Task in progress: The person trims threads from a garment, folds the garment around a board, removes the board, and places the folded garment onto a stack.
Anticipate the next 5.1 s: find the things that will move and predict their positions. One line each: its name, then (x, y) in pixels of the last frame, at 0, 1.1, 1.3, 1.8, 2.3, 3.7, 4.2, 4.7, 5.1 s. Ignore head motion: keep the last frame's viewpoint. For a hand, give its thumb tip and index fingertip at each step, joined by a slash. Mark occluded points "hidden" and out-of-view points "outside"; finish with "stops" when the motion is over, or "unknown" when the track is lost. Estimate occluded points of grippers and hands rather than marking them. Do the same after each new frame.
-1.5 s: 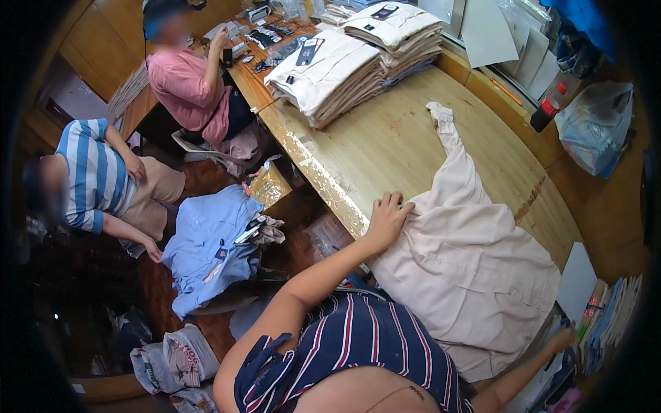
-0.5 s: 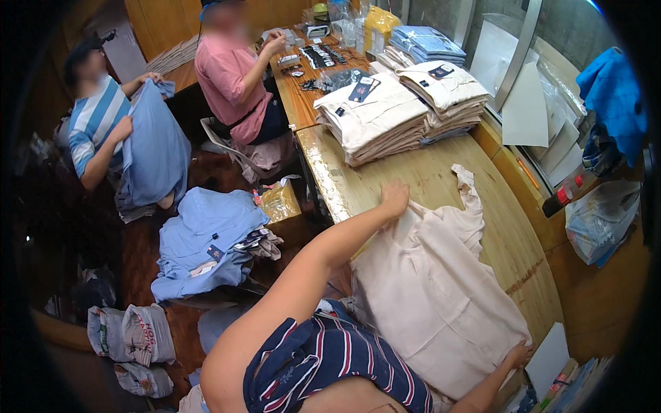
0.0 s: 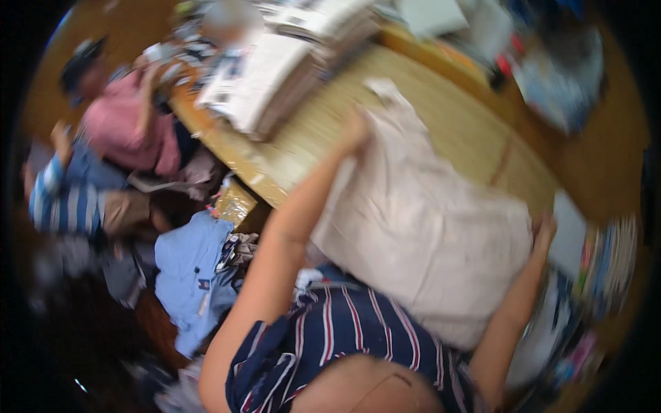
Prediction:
cream long-sleeved shirt: (423, 232) (386, 234) (384, 229) (410, 182) (436, 184) (473, 87) (427, 200) (423, 216) (407, 215)
left hand: (361, 116)/(358, 118) (319, 127)/(314, 127) (316, 122)/(312, 130) (173, 34)/(196, 25) outside outside (330, 192)/(330, 173) (347, 157)/(352, 139) (360, 109)/(350, 96)
right hand: (548, 212)/(550, 213) (507, 241)/(504, 252) (501, 217)/(503, 228) (600, 274)/(601, 273) (641, 238)/(643, 227) (599, 346)/(602, 338) (493, 320)/(507, 311) (491, 289)/(506, 278) (523, 223)/(533, 217)

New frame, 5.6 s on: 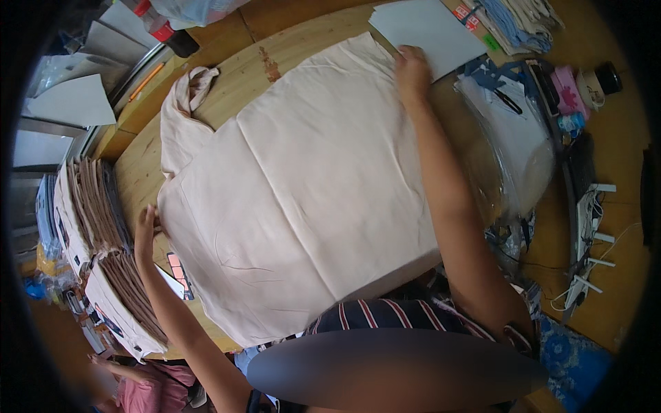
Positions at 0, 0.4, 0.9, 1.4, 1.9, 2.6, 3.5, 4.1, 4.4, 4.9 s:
cream long-sleeved shirt: (299, 196) (299, 199) (311, 197) (301, 195) (306, 204) (306, 204) (306, 204) (307, 184) (298, 187) (311, 221)
pale rectangular folding board: (429, 34) (429, 34) (429, 34) (429, 34) (431, 35) (239, 78) (228, 249) (238, 246) stops
left hand: (160, 210)/(160, 211) (156, 225)/(161, 227) (162, 214)/(164, 220) (158, 206)/(155, 218) (158, 201)/(142, 201) (187, 293)/(172, 288) (233, 299)/(219, 294) (166, 201)/(163, 199) (174, 157)/(168, 159) (186, 263)/(167, 235)
right hand: (395, 60)/(399, 55) (411, 95)/(417, 97) (423, 93)/(431, 90) (424, 116)/(429, 105) (408, 62)/(421, 48) (389, 103)/(391, 69) (286, 238)/(289, 209) (386, 45)/(390, 42) (362, 42)/(372, 32) (465, 107)/(460, 96)

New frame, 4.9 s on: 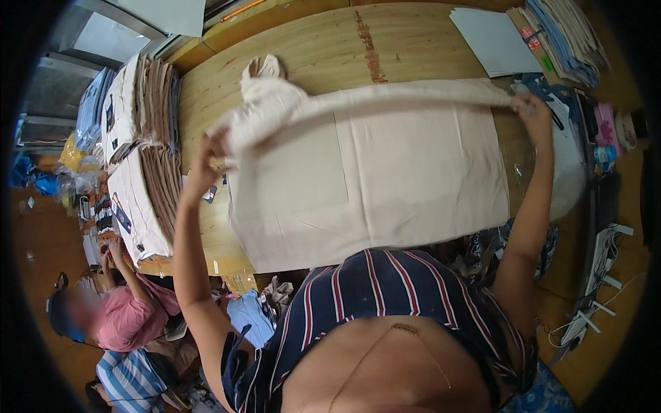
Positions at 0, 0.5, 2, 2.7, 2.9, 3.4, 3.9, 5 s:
cream long-sleeved shirt: (367, 165) (358, 176) (361, 178) (363, 168) (361, 167) (362, 172) stops
left hand: (236, 168)/(228, 134) (264, 224)/(264, 205) (298, 239)/(301, 231) (320, 183)/(317, 171) (244, 187)/(241, 182) (235, 184)/(233, 178) (230, 191)/(227, 190) (308, 208)/(299, 200)
right hand: (519, 106)/(516, 95) (484, 133)/(479, 126) (389, 178)/(378, 176) (360, 202)/(356, 197) (342, 207)/(347, 193) (282, 221)/(275, 207) (301, 164)/(302, 151) (318, 204)/(314, 195)

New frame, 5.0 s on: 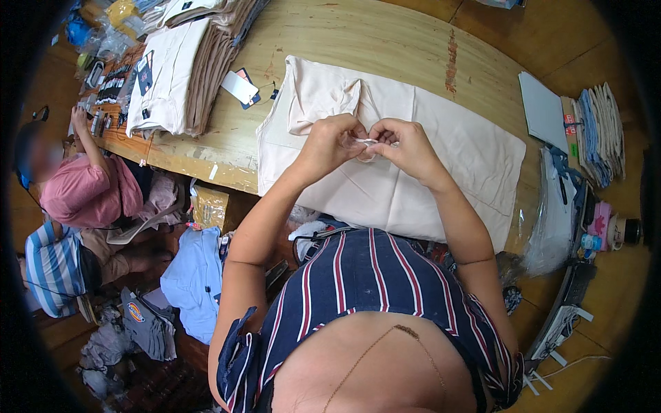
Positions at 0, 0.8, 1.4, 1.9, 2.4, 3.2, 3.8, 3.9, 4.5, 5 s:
cream long-sleeved shirt: (398, 155) (393, 154) (392, 154) (395, 157) (389, 153) (386, 162) (409, 159) (407, 143) (389, 141) (396, 139)
left hand: (361, 147)/(358, 134) (354, 142)/(360, 122) (287, 120)/(301, 103) (289, 115)/(295, 105) (290, 84)/(305, 71) (303, 221)/(300, 217) (211, 150)/(217, 124) (231, 87)/(250, 73) (300, 46)/(301, 62) (268, 82)/(265, 90)
right hand: (372, 147)/(373, 138) (398, 141)/(397, 136) (468, 137)/(470, 126) (306, 267)/(300, 239) (482, 149)/(484, 147) (480, 252)/(490, 243) (524, 241)/(531, 235) (533, 206)/(538, 199) (513, 155)/(521, 150) (491, 158)/(499, 147)

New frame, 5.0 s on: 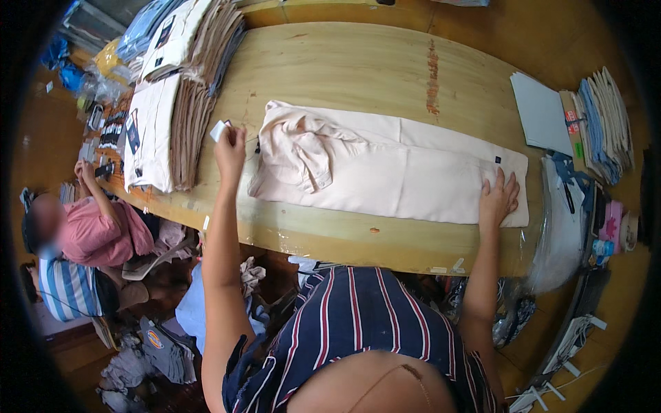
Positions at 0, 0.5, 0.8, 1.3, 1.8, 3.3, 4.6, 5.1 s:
cream long-sleeved shirt: (387, 167) (399, 165) (403, 166) (388, 171) (382, 173) (388, 168) (383, 169) (378, 168)
black thread snips: (569, 198) (569, 198) (569, 198) (537, 174) (488, 144) (321, 189) (309, 185) (302, 182)
left hand: (247, 131)/(246, 138) (321, 186)/(316, 175) (308, 187)/(309, 181) (292, 181)/(293, 177) (304, 178)/(302, 176) (313, 174)/(313, 171) (295, 176)/(301, 173) (290, 174)/(297, 172)
right hand: (486, 179)/(495, 166) (340, 184)/(336, 171) (374, 197)/(375, 187) (571, 198)/(575, 194) (497, 140)/(501, 131) (335, 185)/(340, 173) (320, 186)/(327, 170) (314, 182)/(317, 166)

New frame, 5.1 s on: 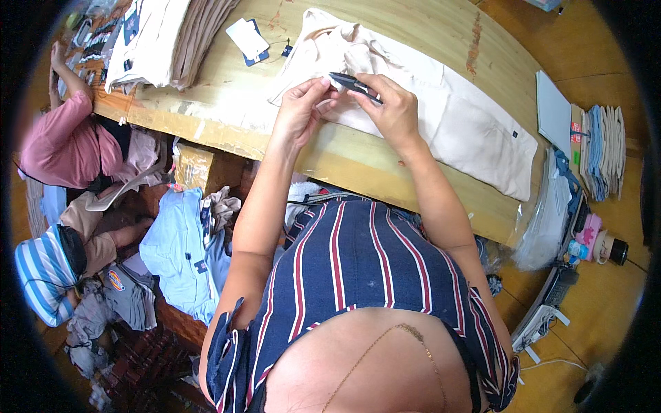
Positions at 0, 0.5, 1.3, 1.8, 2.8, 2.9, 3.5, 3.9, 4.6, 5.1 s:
cream long-sleeved shirt: (423, 98) (416, 96) (402, 89) (413, 95) (436, 108) (436, 108) (447, 102) (456, 106) (424, 97) (433, 103)
black thread snips: (354, 86) (504, 76) (520, 97) stops
left hand: (324, 82)/(331, 81) (323, 79)/(325, 79) (327, 84)/(361, 81) (343, 105)/(339, 97) (345, 24)/(345, 21) (346, 30)/(346, 22) (358, 44)/(364, 29) (357, 55)/(366, 42) (301, 75)/(302, 40) (298, 83)/(308, 44)
right hand: (353, 95)/(361, 79) (500, 70)/(508, 67) (370, 106)/(366, 96) (363, 107)/(362, 98) (368, 39)/(369, 28) (368, 37)/(370, 29) (385, 41)/(382, 36) (372, 66)/(381, 58) outside (502, 138)/(502, 133)

